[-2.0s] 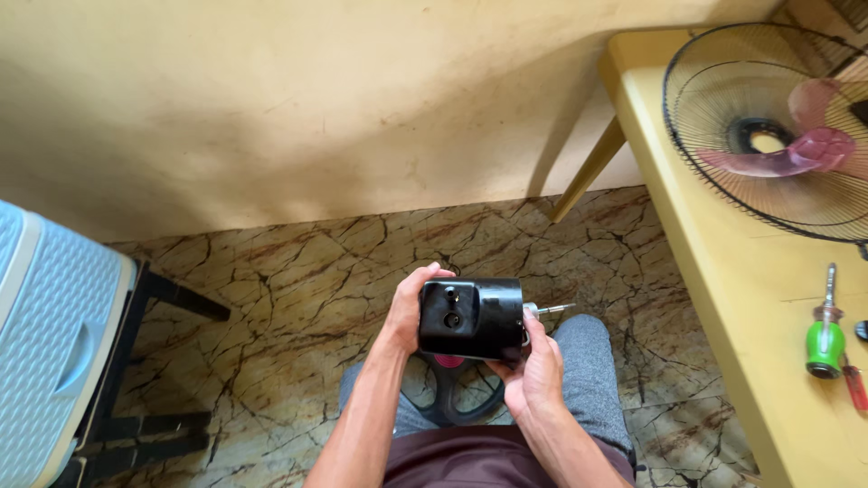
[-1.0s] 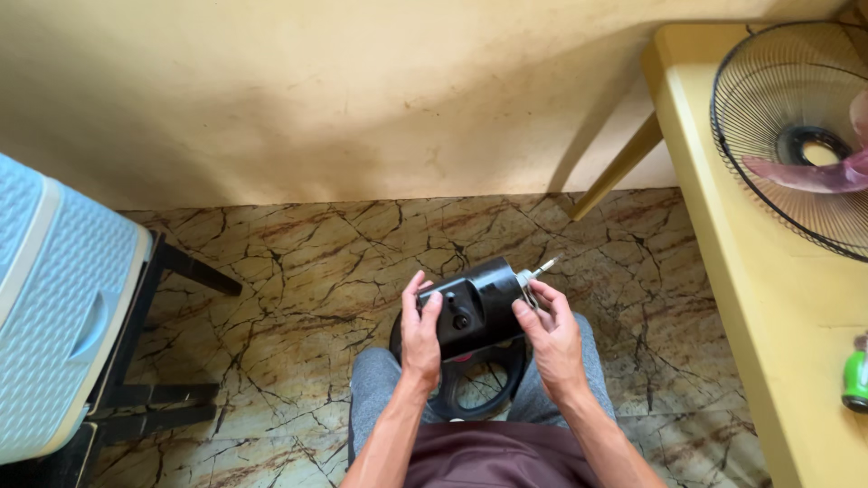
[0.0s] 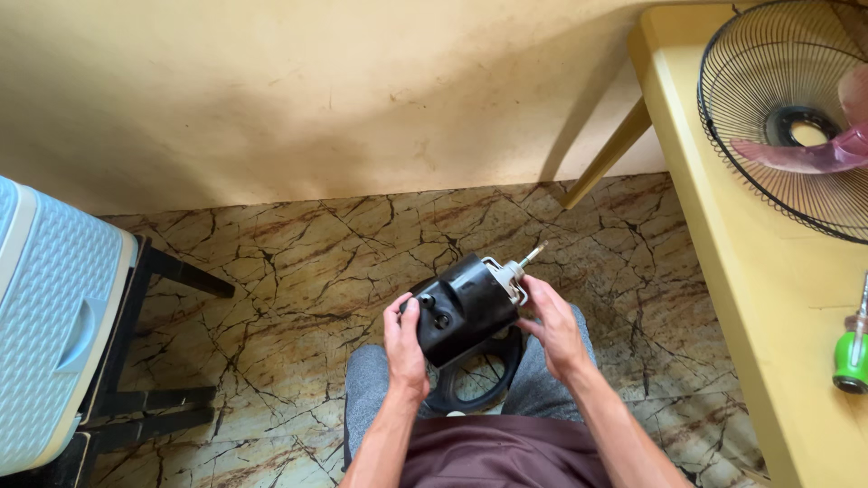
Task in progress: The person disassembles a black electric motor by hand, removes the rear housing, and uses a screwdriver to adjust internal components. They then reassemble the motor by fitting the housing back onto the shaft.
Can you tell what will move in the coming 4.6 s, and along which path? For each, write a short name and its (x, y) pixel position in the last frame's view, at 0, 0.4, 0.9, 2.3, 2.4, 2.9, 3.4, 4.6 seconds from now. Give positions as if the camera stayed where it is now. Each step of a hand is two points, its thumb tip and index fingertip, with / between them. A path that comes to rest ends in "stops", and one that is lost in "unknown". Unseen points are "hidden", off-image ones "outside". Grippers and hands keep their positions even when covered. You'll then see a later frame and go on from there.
black fan motor with pedestal stand: (464, 309) (457, 288) (464, 304) (460, 311) (457, 309) (452, 287) (458, 282) (479, 264)
left hand: (409, 304)/(411, 296) (404, 264)/(413, 270) (406, 297)/(410, 295) (459, 355)/(411, 298) (452, 348)/(407, 288) (430, 306)/(401, 257) (430, 299)/(407, 250) (454, 253)/(440, 246)
right hand: (537, 289)/(519, 278) (526, 289)/(511, 289) (515, 298)/(503, 296) (490, 312)/(489, 294) (494, 314)/(492, 297) (500, 315)/(498, 291) (510, 326)/(542, 256) (504, 321)/(533, 284)

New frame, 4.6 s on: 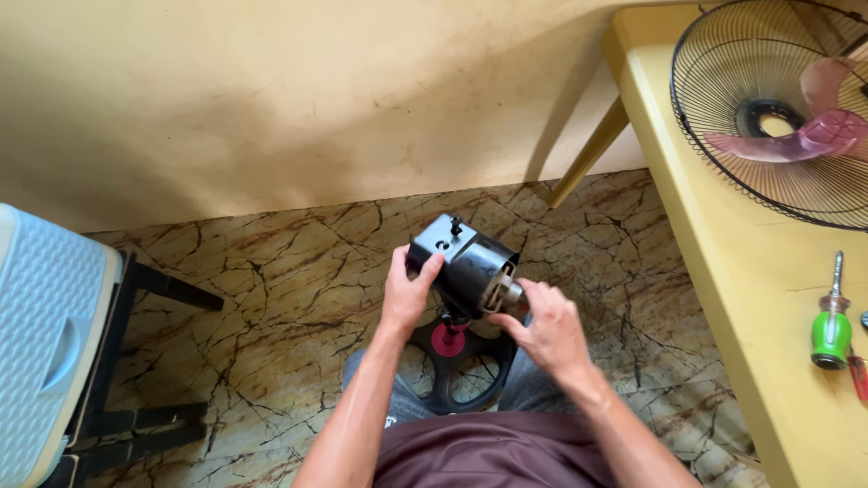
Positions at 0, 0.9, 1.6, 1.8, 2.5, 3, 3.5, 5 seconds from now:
black fan motor with pedestal stand: (464, 266) (447, 304) (451, 299) (455, 297) (456, 295) (446, 283) (449, 271) (445, 298)
left hand: (438, 256)/(425, 250) (450, 349)/(393, 289) (447, 337)/(405, 267) (450, 338)/(410, 263) (455, 334)/(410, 261) (442, 313)/(410, 235) (423, 265)/(409, 229) (436, 336)/(393, 263)
right hand: (490, 321)/(517, 282) (509, 314)/(514, 255) (509, 324)/(518, 274) (511, 323)/(523, 274) (507, 328)/(525, 281) (491, 328)/(521, 296) (485, 325)/(515, 301) (547, 271)/(539, 261)

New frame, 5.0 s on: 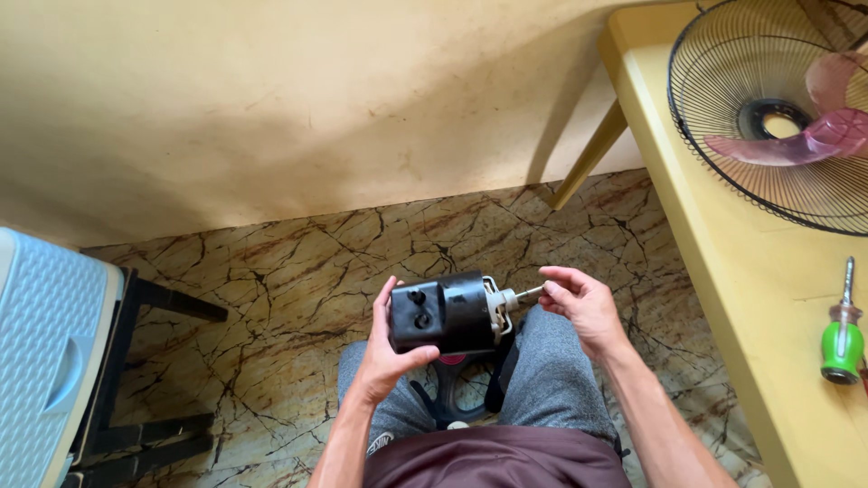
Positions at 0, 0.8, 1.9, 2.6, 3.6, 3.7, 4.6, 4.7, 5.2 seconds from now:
black fan motor with pedestal stand: (446, 313) (462, 323) (452, 310) (450, 230) (386, 229) (381, 238) (381, 252) (384, 250) (416, 232)
left hand: (437, 355)/(393, 277) (463, 378)/(403, 297) (453, 355)/(388, 301) (449, 246)/(392, 225) (368, 238)/(337, 228) (358, 247)/(336, 235) (364, 272)/(330, 232) (367, 268)/(333, 236) (403, 243)/(362, 226)
right hand: (551, 284)/(543, 273) (545, 267)/(538, 273) (498, 320)/(502, 289) (466, 285)/(470, 256) (436, 251)/(436, 223) (432, 251)/(428, 230) (437, 262)/(427, 246) (439, 260)/(428, 247) (465, 244)/(457, 233)

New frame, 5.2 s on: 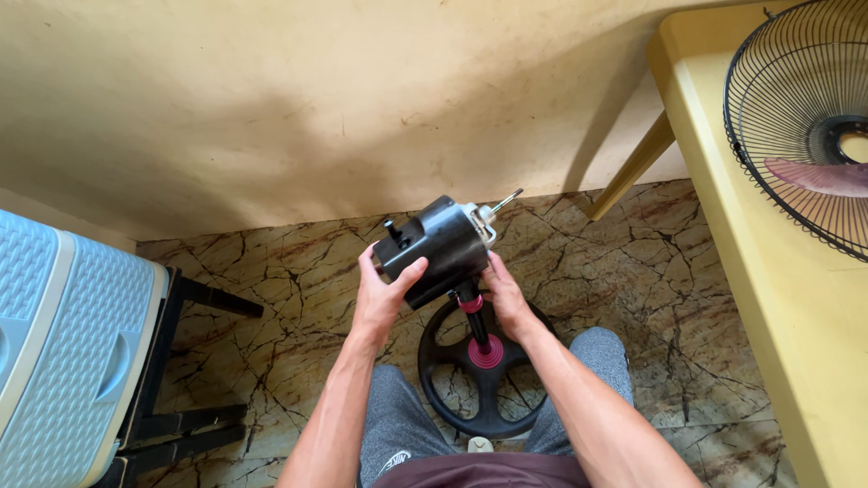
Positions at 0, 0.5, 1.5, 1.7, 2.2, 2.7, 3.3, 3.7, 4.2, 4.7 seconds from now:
black fan motor with pedestal stand: (435, 249) (441, 256) (450, 275) (453, 281) (446, 301) (416, 307) (417, 302) (423, 299) (410, 300) (411, 299)
left hand: (421, 265)/(380, 242) (430, 280)/(385, 242) (443, 303)/(387, 265) (452, 313)/(386, 279) (452, 333)/(377, 313) (407, 336)/(355, 309) (401, 332)/(355, 295) (412, 330)/(359, 290) (396, 331)/(348, 285) (399, 330)/(344, 283)
right hand: (486, 262)/(479, 248) (492, 274)/(488, 258) (478, 297)/(476, 277) (489, 298)/(490, 276) (483, 302)/(489, 273) (453, 318)/(466, 286) (459, 313)/(452, 307) (457, 307)/(469, 277) (460, 334)/(463, 267) (458, 327)/(468, 275)

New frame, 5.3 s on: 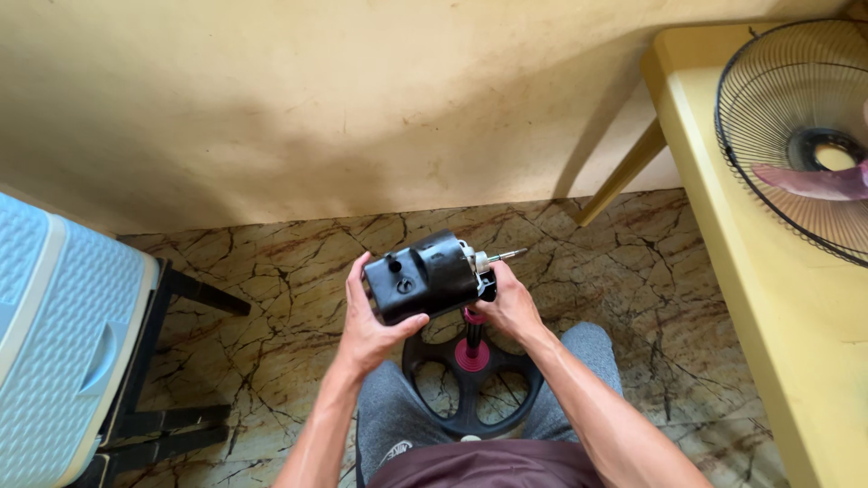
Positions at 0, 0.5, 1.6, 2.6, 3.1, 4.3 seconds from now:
black fan motor with pedestal stand: (425, 277) (441, 277) (423, 278) (455, 279) (454, 276) (445, 257)
left hand: (427, 319)/(365, 251) (444, 320)/(379, 253) (423, 320)/(362, 259) (460, 322)/(393, 260) (459, 318)/(392, 256) (446, 295)/(397, 228)
right hand: (468, 299)/(483, 269) (479, 305)/(487, 264) (469, 297)/(484, 269) (509, 307)/(525, 262) (517, 305)/(520, 277) (513, 283)/(520, 255)

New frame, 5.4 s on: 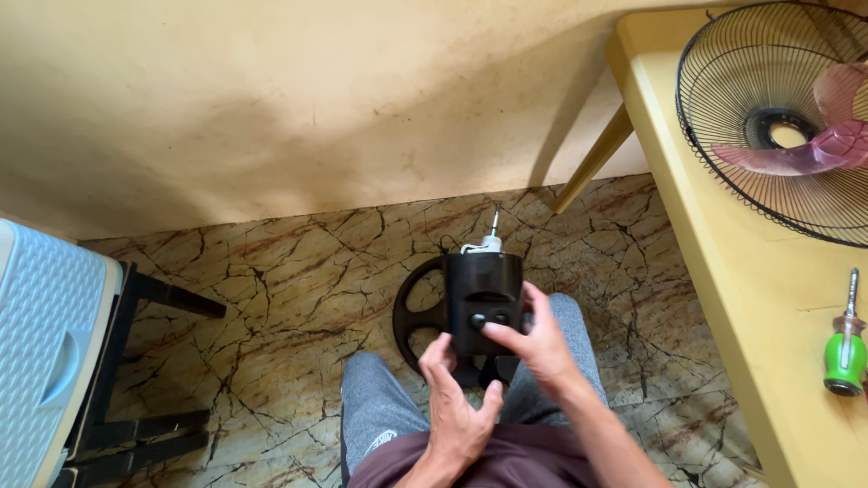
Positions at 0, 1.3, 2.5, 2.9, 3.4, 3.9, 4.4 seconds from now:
black fan motor with pedestal stand: (484, 298) (549, 235) (501, 191) (474, 190) stops
left hand: (496, 386)/(442, 336) (478, 282)/(461, 241) (485, 285)/(468, 270) (477, 275)/(455, 252) (463, 239)/(440, 190) (466, 234)/(453, 191) (465, 243)/(467, 229)
right hand: (490, 329)/(517, 284) (581, 250)/(594, 210) (542, 211)/(511, 223) (522, 208)/(494, 222) (470, 274)/(488, 252) stops

